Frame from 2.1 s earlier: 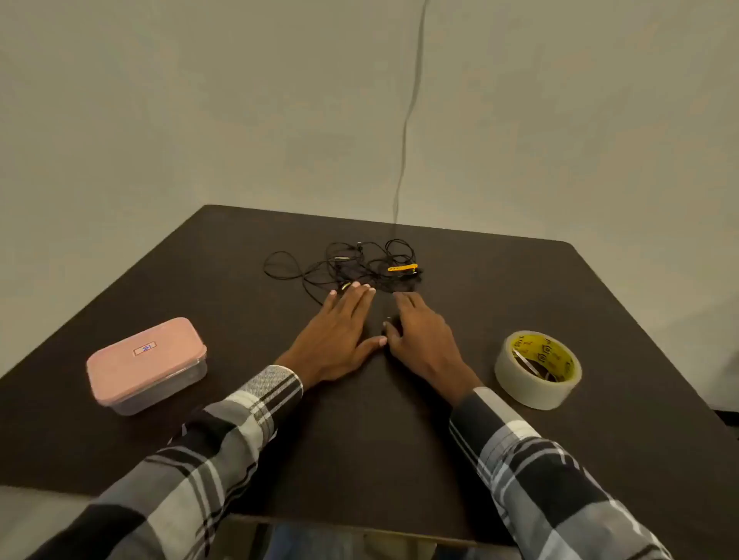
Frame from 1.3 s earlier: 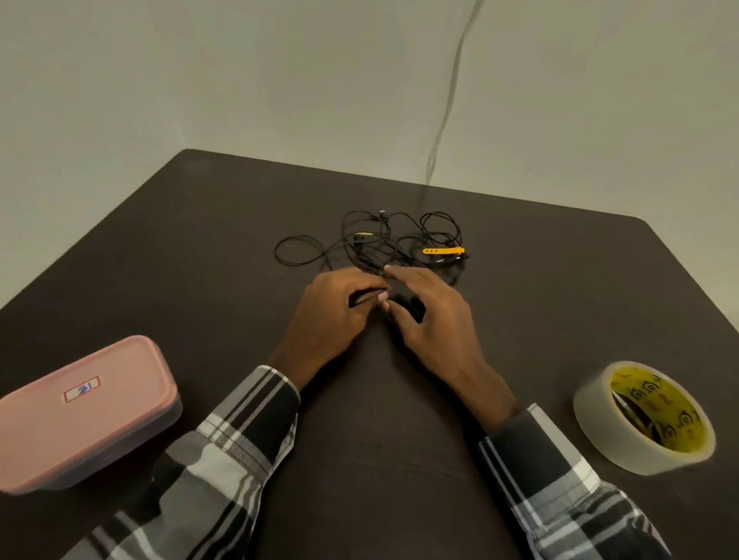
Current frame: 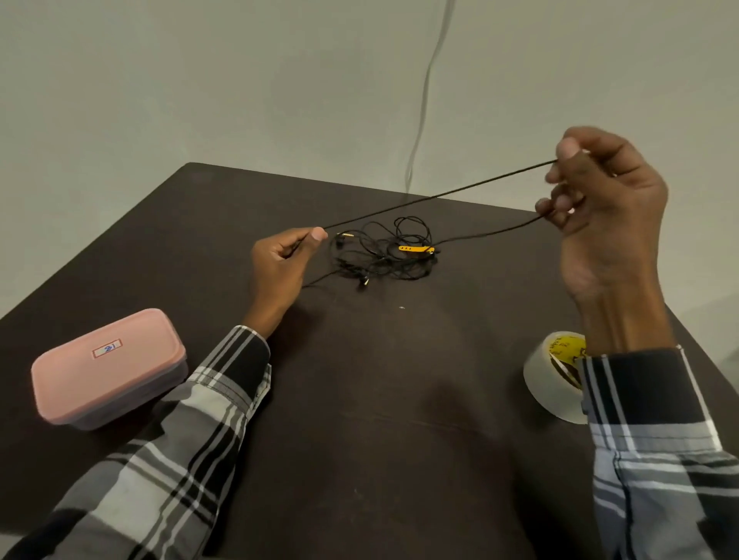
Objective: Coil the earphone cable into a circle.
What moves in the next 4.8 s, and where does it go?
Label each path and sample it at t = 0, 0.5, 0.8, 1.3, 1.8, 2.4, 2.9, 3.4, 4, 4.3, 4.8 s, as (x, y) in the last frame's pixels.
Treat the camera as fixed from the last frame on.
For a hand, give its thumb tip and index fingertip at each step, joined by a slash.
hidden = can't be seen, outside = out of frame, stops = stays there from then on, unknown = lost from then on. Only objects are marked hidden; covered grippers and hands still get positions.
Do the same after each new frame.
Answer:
black earphones with gold earbuds: (416, 225) (420, 229) (427, 225) (454, 233) (467, 269) (409, 299) (435, 291) (443, 308) (429, 309) (410, 263) (419, 291)
left hand: (320, 230)/(324, 229) (304, 229)/(314, 240) (298, 216)/(303, 257) (319, 223)/(298, 256) (303, 194)/(309, 224) (379, 208)/(389, 223) (357, 240)/(369, 240) (341, 269)/(349, 262) (328, 209)/(333, 205) (295, 236)/(299, 231) (384, 200)/(390, 191)
right hand: (557, 147)/(562, 140) (547, 146)/(545, 138) (569, 146)/(569, 144) (670, 142)/(663, 141) (671, 146)/(659, 146) (384, 219)/(384, 230) (471, 109)/(462, 136) (468, 96)/(458, 126) (389, 194)/(402, 219) (490, 119)/(485, 149) (385, 187)/(398, 210)

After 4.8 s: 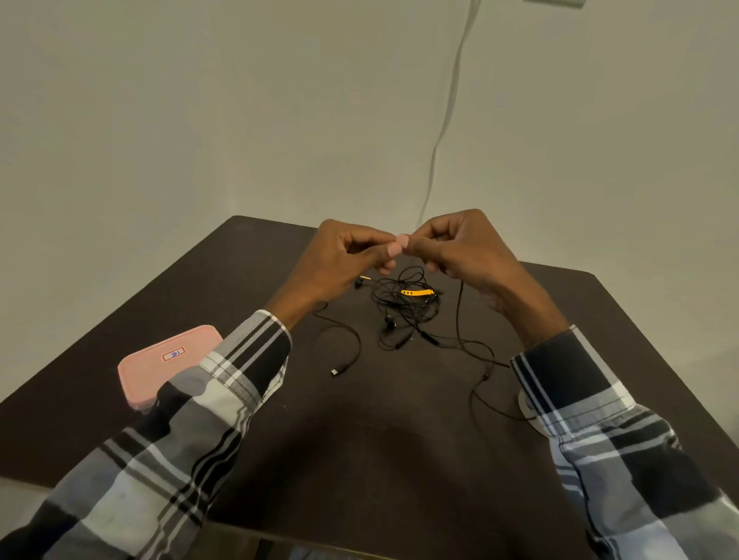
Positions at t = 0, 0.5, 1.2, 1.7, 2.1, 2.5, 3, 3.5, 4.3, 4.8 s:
black earphones with gold earbuds: (421, 312) (414, 288) (393, 314) (396, 303) (390, 312) (381, 261) (374, 229) (398, 252) (375, 235) (380, 237)
left hand: (397, 246)/(401, 240) (325, 246)/(330, 244) (391, 244)/(392, 239) (356, 255)/(359, 253) (428, 220)/(434, 227) (358, 147)/(365, 150) (313, 169)/(320, 169) (368, 200)/(359, 188) (382, 111)/(389, 128) (375, 129)/(380, 144)
right hand: (398, 237)/(407, 254) (484, 221)/(487, 246) (434, 245)/(442, 269) (478, 224)/(480, 251) (432, 213)/(438, 243) (428, 231)/(427, 237) (471, 139)/(467, 155) (434, 174)/(434, 186) (440, 245)/(436, 244) (470, 264)/(461, 254)

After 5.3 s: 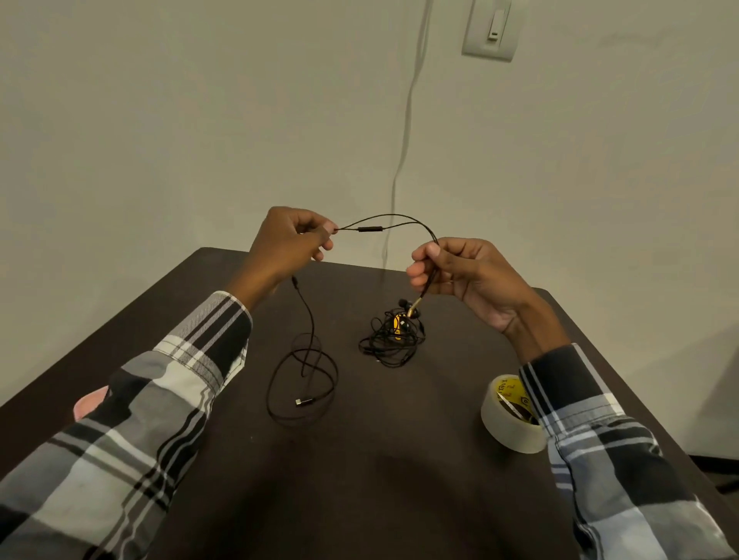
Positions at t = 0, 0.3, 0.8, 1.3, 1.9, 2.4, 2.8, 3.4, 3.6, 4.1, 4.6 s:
black earphones with gold earbuds: (352, 266) (359, 264) (370, 254) (380, 260) (408, 291) (392, 296) (420, 282) (441, 290) (427, 289) (405, 315) (427, 297)
left hand: (328, 222)/(335, 226) (358, 216)/(363, 222) (362, 163)/(365, 178) (369, 216)/(365, 233) (402, 287)/(388, 302) (401, 276)/(393, 279) (396, 228)/(388, 235) (408, 298)/(394, 316) (404, 298)/(391, 311) (383, 244)/(382, 260) (387, 226)/(385, 247)
right hand: (431, 252)/(414, 259) (420, 233)/(399, 242) (406, 261)/(387, 275) (427, 245)/(406, 227) (424, 271)/(393, 248) (394, 302)/(371, 308) (431, 276)/(421, 291) (459, 246)/(445, 255) (415, 280)/(397, 292) (400, 309)/(383, 324) (425, 287)/(429, 297)

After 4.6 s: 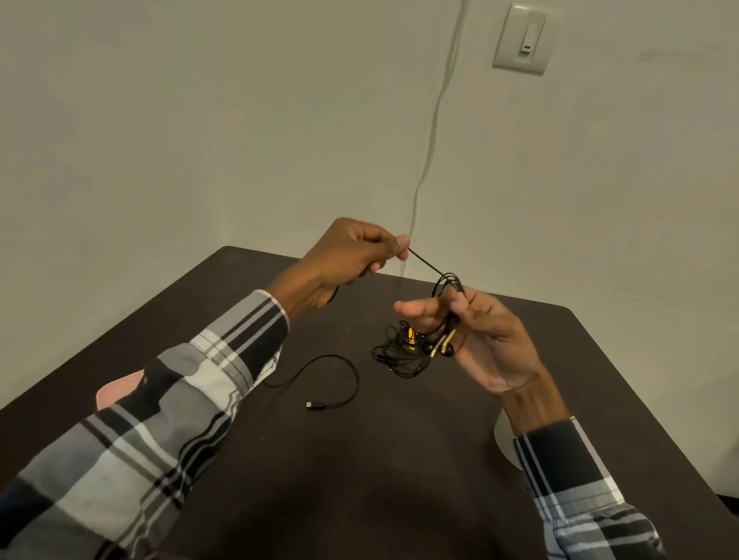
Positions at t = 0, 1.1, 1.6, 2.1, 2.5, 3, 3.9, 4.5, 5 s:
black earphones with gold earbuds: (445, 309) (429, 311) (458, 299) (464, 300) (425, 336) (472, 294) (420, 356) (409, 356) (411, 341)
left hand: (408, 236)/(405, 256) (416, 290)/(403, 309) (424, 251)/(412, 277) (435, 311)/(422, 333) (423, 272)/(401, 291) (415, 286)/(408, 312) (416, 314)/(417, 329) (407, 319)/(415, 337) (400, 302)/(410, 323)
right hand: (444, 299)/(447, 310) (415, 308)/(393, 308) (466, 286)/(470, 301) (461, 269)/(446, 286) (418, 321)/(396, 342) (482, 271)/(484, 284) (411, 342)/(400, 369) (421, 328)/(423, 356) (420, 303)/(419, 334)

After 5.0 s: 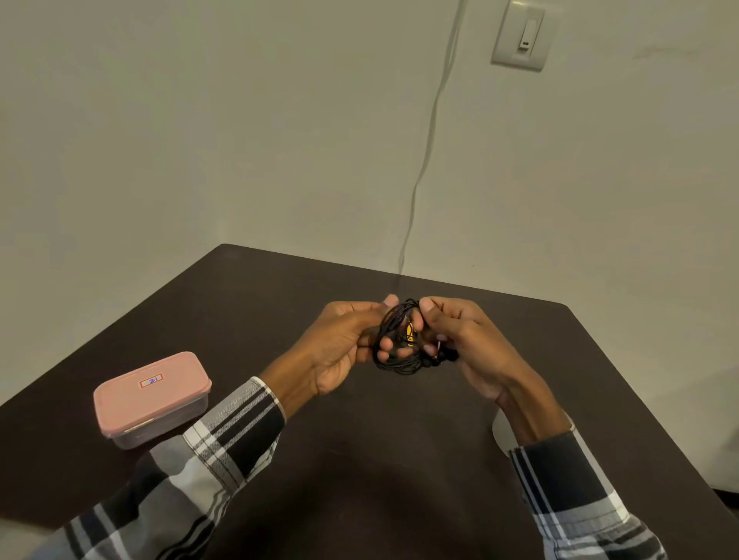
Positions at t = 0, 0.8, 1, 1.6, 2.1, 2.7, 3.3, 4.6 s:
black earphones with gold earbuds: (410, 338) (407, 347) (410, 344) (412, 341) (406, 348) (385, 376) (367, 421) (367, 427)
left hand: (399, 300)/(409, 320) (393, 322)/(416, 333) (400, 334)/(412, 330) (407, 310)/(418, 324) (390, 325)/(399, 323) (362, 354)/(367, 357) (350, 402)/(355, 395) (339, 407)/(348, 399)
right hand: (419, 301)/(418, 332) (409, 306)/(408, 340) (412, 304)/(410, 336) (414, 301)/(417, 332) (409, 315)/(405, 329) (400, 364)/(404, 354) (381, 404)/(387, 409) (377, 402)/(372, 400)

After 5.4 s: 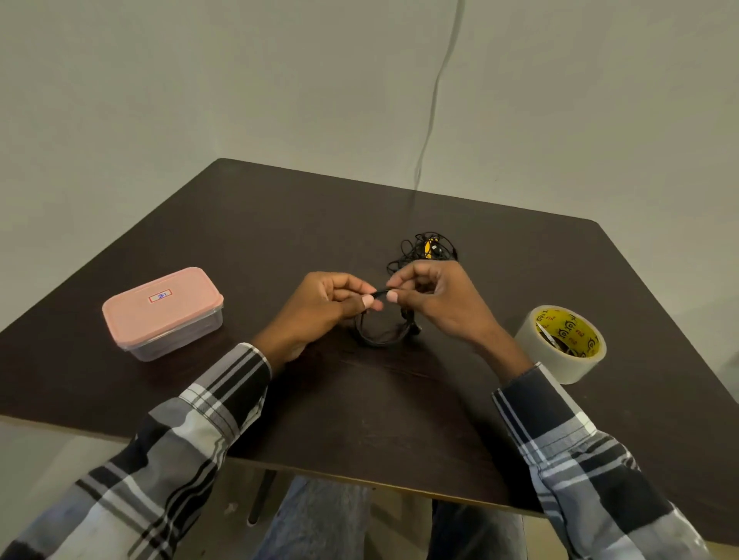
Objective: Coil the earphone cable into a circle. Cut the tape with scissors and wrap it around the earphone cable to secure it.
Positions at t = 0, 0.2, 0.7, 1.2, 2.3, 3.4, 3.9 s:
black earphones with gold earbuds: (385, 318) (394, 284) (409, 246) (419, 245) (418, 257) (390, 335) (386, 330)
left hand: (370, 301)/(373, 296) (379, 265)/(384, 259) (395, 223)/(406, 214) (405, 225)/(415, 212) (419, 238)/(418, 217) (377, 320)/(374, 313) (376, 293)/(376, 300)
right hand: (388, 297)/(390, 290) (404, 270)/(402, 255) (424, 237)/(422, 234) (426, 225)/(423, 222) (423, 240)/(410, 229) (405, 321)/(414, 323) (407, 291)/(415, 301)

